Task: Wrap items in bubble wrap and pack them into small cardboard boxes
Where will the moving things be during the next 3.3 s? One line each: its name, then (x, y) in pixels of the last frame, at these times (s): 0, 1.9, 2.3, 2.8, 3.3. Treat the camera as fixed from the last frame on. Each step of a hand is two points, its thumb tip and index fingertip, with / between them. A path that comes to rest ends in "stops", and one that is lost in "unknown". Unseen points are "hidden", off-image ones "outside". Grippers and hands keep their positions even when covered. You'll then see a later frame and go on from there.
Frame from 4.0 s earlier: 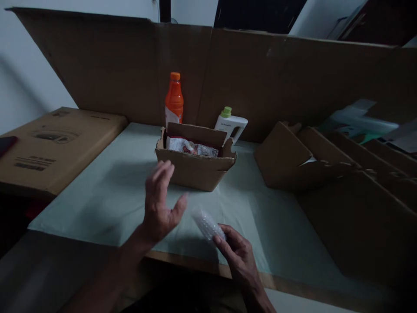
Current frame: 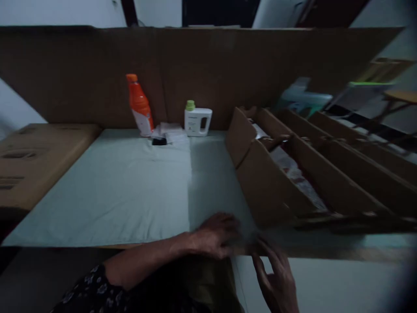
bubble wrap roll: hidden (288, 147) (176, 129) (164, 126) (164, 126)
left hand: (230, 245)/(240, 229) (175, 184)/(175, 182) (175, 169)/(179, 167) stops
right hand: (252, 246)/(253, 233) (297, 142)/(296, 138) (170, 126)/(176, 126) (253, 129)/(253, 132) (254, 132)/(258, 136)

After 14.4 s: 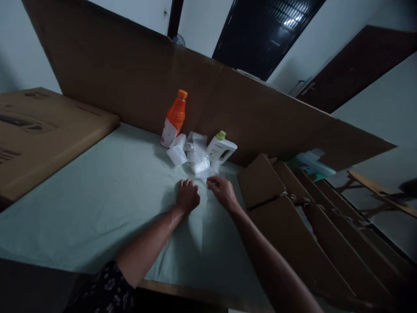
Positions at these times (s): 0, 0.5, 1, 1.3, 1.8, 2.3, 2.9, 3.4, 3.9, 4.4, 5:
small cardboard box with snack packets: (303, 248) (303, 248) (303, 248) (301, 251) (282, 280) (276, 267) (188, 182) (181, 180) (183, 180) (189, 183) (181, 173)
long bubble wrap sheet: (201, 162) (201, 162) (201, 162) (201, 162) (201, 162) (201, 162) (211, 166) (221, 170) (232, 200) (245, 234) (245, 234)
left hand: (197, 194)/(198, 192) (197, 196)/(198, 192) (199, 279)/(204, 256) outside/(207, 287) (182, 270)/(184, 243) (233, 250)/(225, 222) (166, 189)/(159, 175) (156, 191)/(152, 178) (156, 190)/(154, 180) (160, 194)/(156, 184) (159, 194)/(150, 177)
right hand: (209, 182)/(207, 182) (219, 247)/(214, 234) (284, 280)/(283, 264) (306, 263)/(312, 254) outside outside/(277, 312) (200, 210)/(205, 193) (211, 183)/(208, 175) (242, 228)/(235, 223) (202, 213)/(203, 198) (196, 209)/(199, 193)

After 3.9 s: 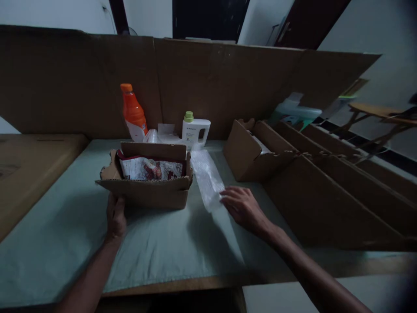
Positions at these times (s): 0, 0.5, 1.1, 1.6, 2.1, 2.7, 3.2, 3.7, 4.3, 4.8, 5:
small cardboard box with snack packets: (150, 177) (151, 177) (142, 170) (144, 174) (144, 174) (146, 173) (147, 165) stops
long bubble wrap sheet: (208, 178) (221, 208) (221, 208) (218, 204) (189, 280) (157, 229) (166, 229) (165, 274) (162, 255) stops
left hand: (123, 196)/(124, 185) (128, 198)/(126, 190) (132, 198)/(121, 184) (119, 203)/(100, 189) (173, 285)/(182, 268) (142, 215)/(143, 216) (144, 221)/(145, 222) (150, 275)/(152, 277) (151, 260)/(147, 238) (156, 262)/(157, 240) (156, 283)/(162, 256)
right hand: (224, 202)/(217, 199) (179, 202)/(180, 186) (176, 199)/(177, 182) (221, 226)/(215, 221) (191, 302)/(184, 283) (168, 195)/(175, 177) (187, 209)/(184, 197) (186, 252)/(178, 241) (175, 256)/(171, 238) (180, 285)/(173, 271) (180, 269)/(172, 263)

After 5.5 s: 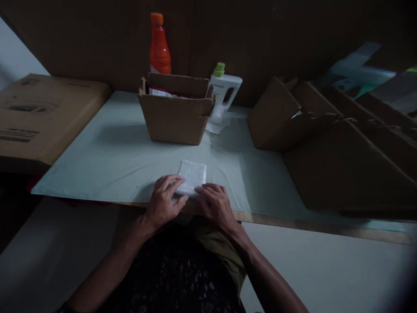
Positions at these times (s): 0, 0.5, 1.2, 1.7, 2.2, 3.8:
long bubble wrap sheet: (192, 179) (190, 178) (196, 187) (196, 182) (198, 184) hidden
left hand: (184, 192)/(186, 181) (181, 181)/(179, 172) (196, 186)/(194, 180) (187, 180)/(182, 177) (175, 143)/(169, 125) (156, 112)/(149, 100)
right hand: (198, 197)/(193, 191) (199, 190)/(194, 184) (200, 189)/(202, 193) (197, 187)/(199, 173) (206, 182)/(205, 177) (200, 119)/(206, 112)

